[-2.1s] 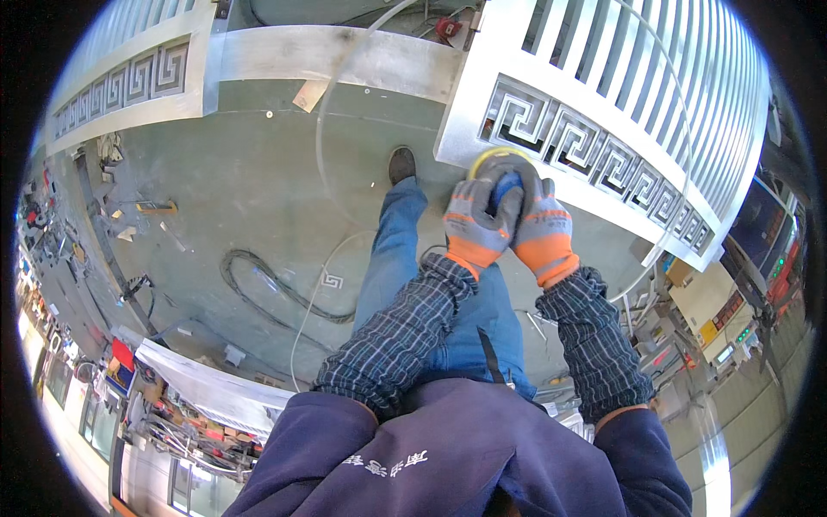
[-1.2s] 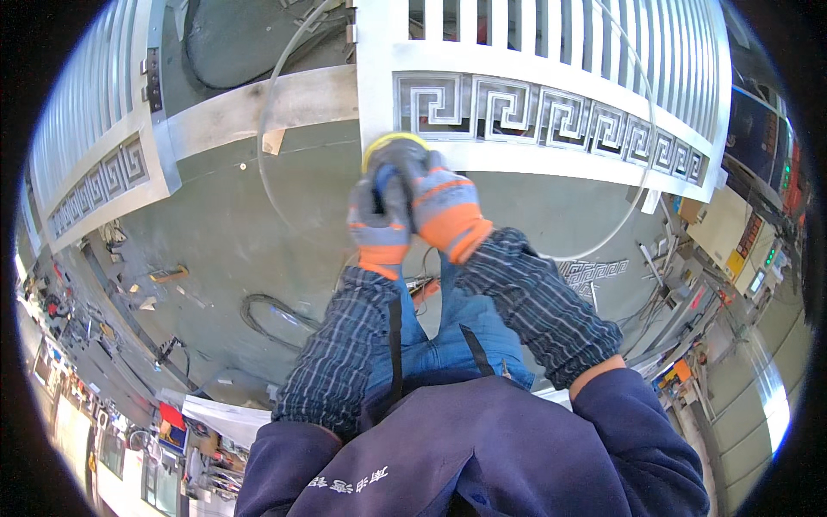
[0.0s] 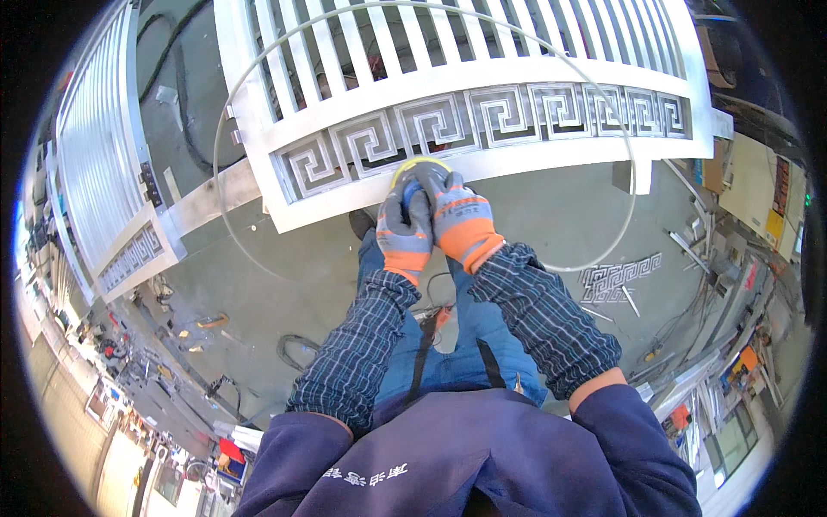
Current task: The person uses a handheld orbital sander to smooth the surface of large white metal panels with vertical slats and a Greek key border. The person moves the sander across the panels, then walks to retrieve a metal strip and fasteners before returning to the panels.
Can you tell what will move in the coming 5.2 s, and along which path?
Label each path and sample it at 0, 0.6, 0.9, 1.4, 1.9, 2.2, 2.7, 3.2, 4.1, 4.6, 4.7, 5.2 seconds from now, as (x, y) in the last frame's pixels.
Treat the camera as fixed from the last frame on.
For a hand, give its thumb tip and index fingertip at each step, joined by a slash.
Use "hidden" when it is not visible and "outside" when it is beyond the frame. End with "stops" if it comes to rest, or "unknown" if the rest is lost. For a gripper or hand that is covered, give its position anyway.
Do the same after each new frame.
blue and yellow orbital sander: (419, 184) (545, 149) (385, 186) (393, 176) (590, 150) (644, 153) (631, 152) (570, 144) (411, 236) outside hidden hidden
translucent air hose: (433, 6) (482, 28) (464, 12) (453, 1) (572, 65) (578, 76) (574, 66) (573, 28) outside (116, 448) (136, 468) (311, 459)
left hand: (417, 195)/(407, 182) (562, 173)/(541, 150) (387, 201)/(381, 190) (387, 191)/(381, 181) (605, 158)/(593, 145) (662, 165)/(651, 148) (655, 161)/(642, 144) (576, 152)/(563, 143) (396, 259)/(386, 241) (406, 382)/(371, 324) (425, 382)/(406, 321) (338, 330)/(330, 296)
right hand: (433, 208)/(428, 185) (547, 179)/(564, 142) (399, 211)/(400, 194) (399, 199)/(399, 191) (587, 177)/(596, 144) (641, 173)/(653, 147) (622, 186)/(628, 184) (572, 172)/(570, 167) (419, 258)/(421, 205) unknown

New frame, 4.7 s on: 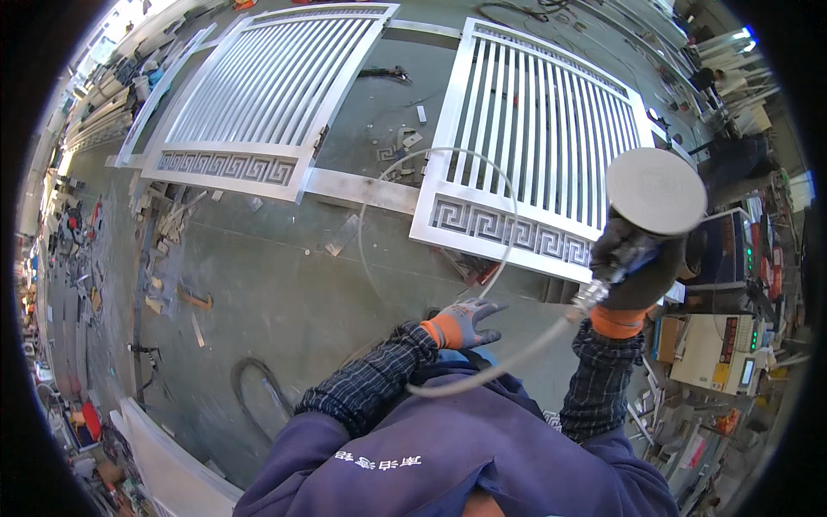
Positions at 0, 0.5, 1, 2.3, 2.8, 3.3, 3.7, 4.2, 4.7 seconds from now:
blue and yellow orbital sander: (649, 217) (678, 138) (440, 79) (339, 108) (349, 70) (336, 105) (324, 124) (310, 138) (309, 145)
translucent air hose: (491, 162) (384, 364) (183, 354) (326, 175) (353, 133) (324, 159) (302, 179) (284, 189) (248, 217)
left hand: (492, 343)/(493, 301) (421, 309)/(424, 288) (125, 391)/(114, 387) (241, 138)/(232, 136) (241, 147)/(230, 143) (247, 142)/(235, 139) unknown
right hand: (682, 233)/(643, 186) (703, 148)/(668, 115) (466, 71)/(437, 67) (333, 107)/(354, 95) (346, 66)/(360, 61) (331, 105)/(350, 93) (318, 126)/(339, 113) (303, 146)/(326, 131) (298, 155)/(319, 145)

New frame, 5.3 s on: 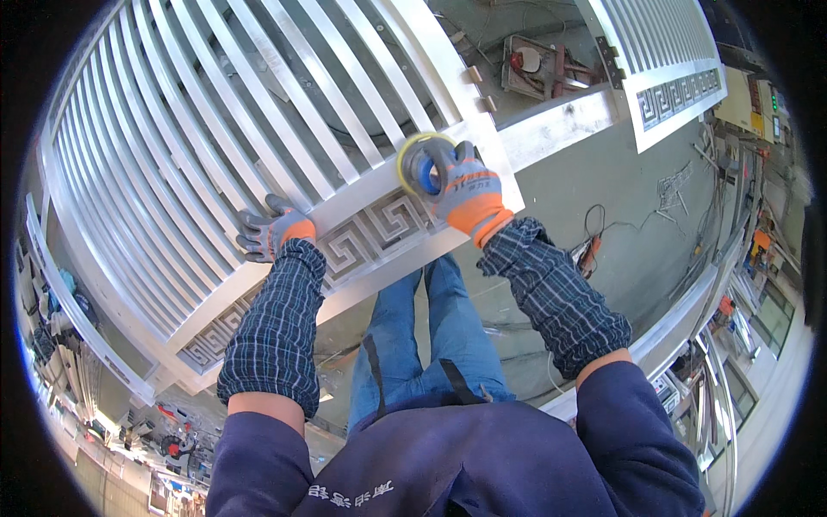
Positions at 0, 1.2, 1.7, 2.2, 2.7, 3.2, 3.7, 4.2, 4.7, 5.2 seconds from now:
blue and yellow orbital sander: (425, 167) (475, 157) (466, 146) (483, 167) (474, 142) (482, 165) (472, 151) (466, 152) (448, 139) (481, 153)
translucent air hose: (550, 368) (539, 309) (536, 301) (538, 301) (540, 301) (536, 295) hidden hidden hidden hidden
left hand: (270, 197)/(240, 218) (271, 198)/(241, 219) (281, 202)/(248, 223) (277, 200)/(241, 222) (281, 201)/(248, 224) (274, 197)/(237, 221) (267, 203)/(237, 224) (267, 207)/(233, 226) (468, 144)/(454, 132) (491, 165)/(481, 156)
right hand: (444, 200)/(449, 153) (478, 181)/(491, 137) (474, 174)/(490, 137) (488, 186)/(501, 144) (481, 174)/(497, 131) (483, 184)/(500, 138) (469, 178)/(480, 143) (468, 182)/(478, 154) (453, 176)/(466, 127) (498, 174)/(501, 154)

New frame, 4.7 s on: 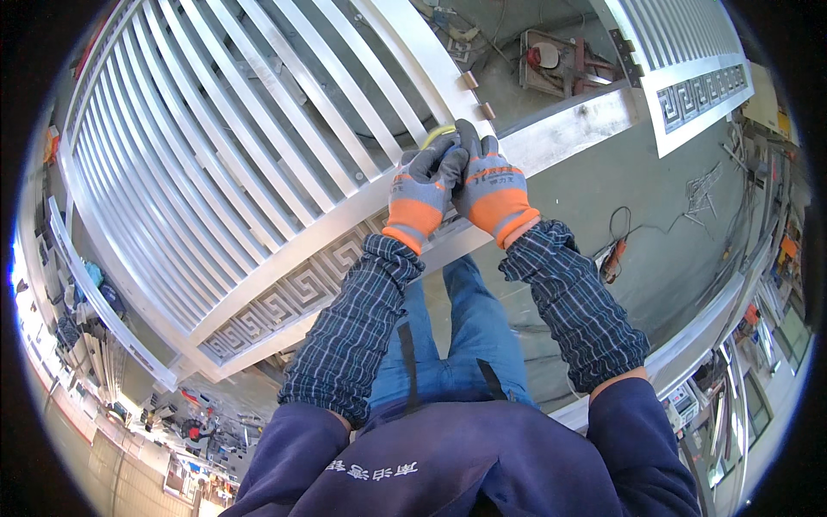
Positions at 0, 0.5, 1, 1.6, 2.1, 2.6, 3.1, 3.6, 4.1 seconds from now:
blue and yellow orbital sander: (446, 150) (481, 164) (479, 173) (471, 172) (483, 160) (482, 176) (447, 155) (463, 160) (498, 163)
left hand: (463, 157)/(451, 143) (489, 177)/(482, 166) (484, 173)/(480, 160) (479, 174)/(471, 160) (487, 171)/(479, 164) (487, 179)/(481, 164) (441, 164)/(435, 155) (464, 172)/(457, 163) (506, 180)/(498, 167)
right hand: (455, 186)/(467, 135) (497, 186)/(505, 162) (495, 183)/(498, 169) (483, 187)/(490, 169) (493, 185)/(501, 169) (492, 190)/(498, 170) (448, 186)/(462, 180) (475, 186)/(485, 167) (510, 193)/(518, 171)

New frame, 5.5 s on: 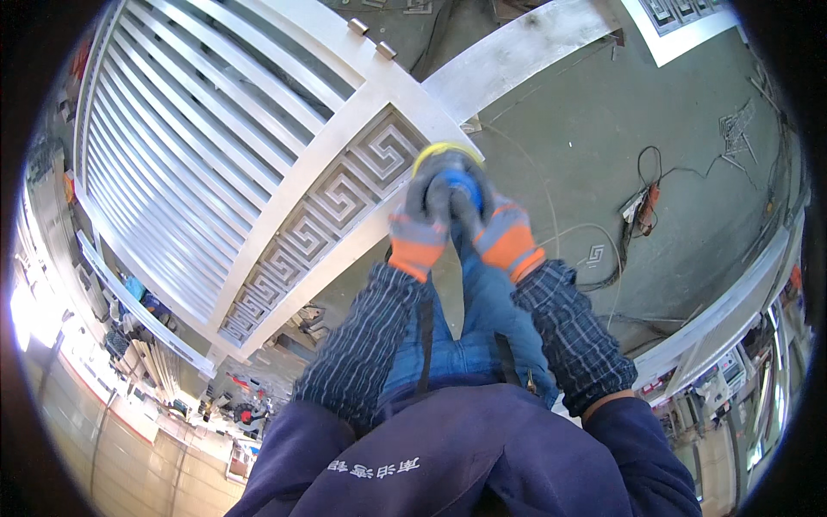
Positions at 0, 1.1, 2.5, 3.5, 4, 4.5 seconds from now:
blue and yellow orbital sander: (450, 177) (467, 170) (484, 178) (417, 208) (445, 162) (311, 279)
translucent air hose: (594, 227) (598, 219) hidden hidden (513, 279) (428, 288)
left hand: (446, 188)/(441, 172) (455, 184)/(452, 173) (487, 191)/(480, 176) (415, 221)/(402, 209) (463, 173)/(448, 164) (302, 301)/(305, 291)
right hand: (453, 199)/(469, 162) (463, 200)/(475, 174) (496, 203)/(505, 172) (429, 231)/(444, 199) (468, 198)/(456, 142) (325, 296)/(324, 288)

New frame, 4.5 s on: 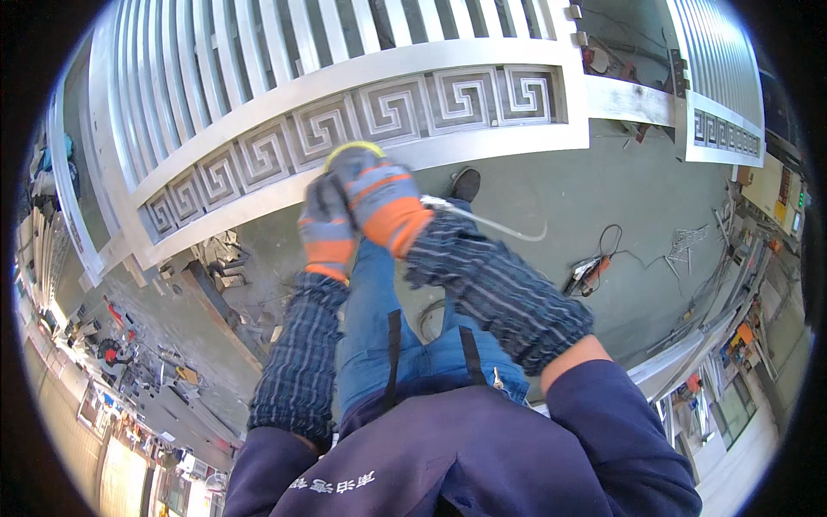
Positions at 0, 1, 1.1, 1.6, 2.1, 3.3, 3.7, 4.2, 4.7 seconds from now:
blue and yellow orbital sander: (354, 165) (553, 145) (519, 149) (297, 182) (172, 235) (223, 219) (153, 249) stops
translucent air hose: (504, 230) (350, 212) (345, 213) (329, 227) (308, 245) (235, 279) (186, 285) stops
left hand: (331, 183)/(334, 177) (575, 152)/(555, 145) (543, 157)/(527, 155) (295, 187)/(298, 181) (166, 248)/(174, 240) (222, 223)/(227, 217) (153, 253)/(160, 249) (154, 253)/(157, 251) (141, 251)/(145, 246)
right hand: (355, 196)/(354, 187) (553, 171)/(567, 138) (525, 178)/(539, 142) (313, 203)/(304, 169) (175, 251)/(177, 240) (236, 234)/(221, 213) (161, 254)/(151, 241) (163, 255)/(148, 237) (162, 248)/(145, 237)

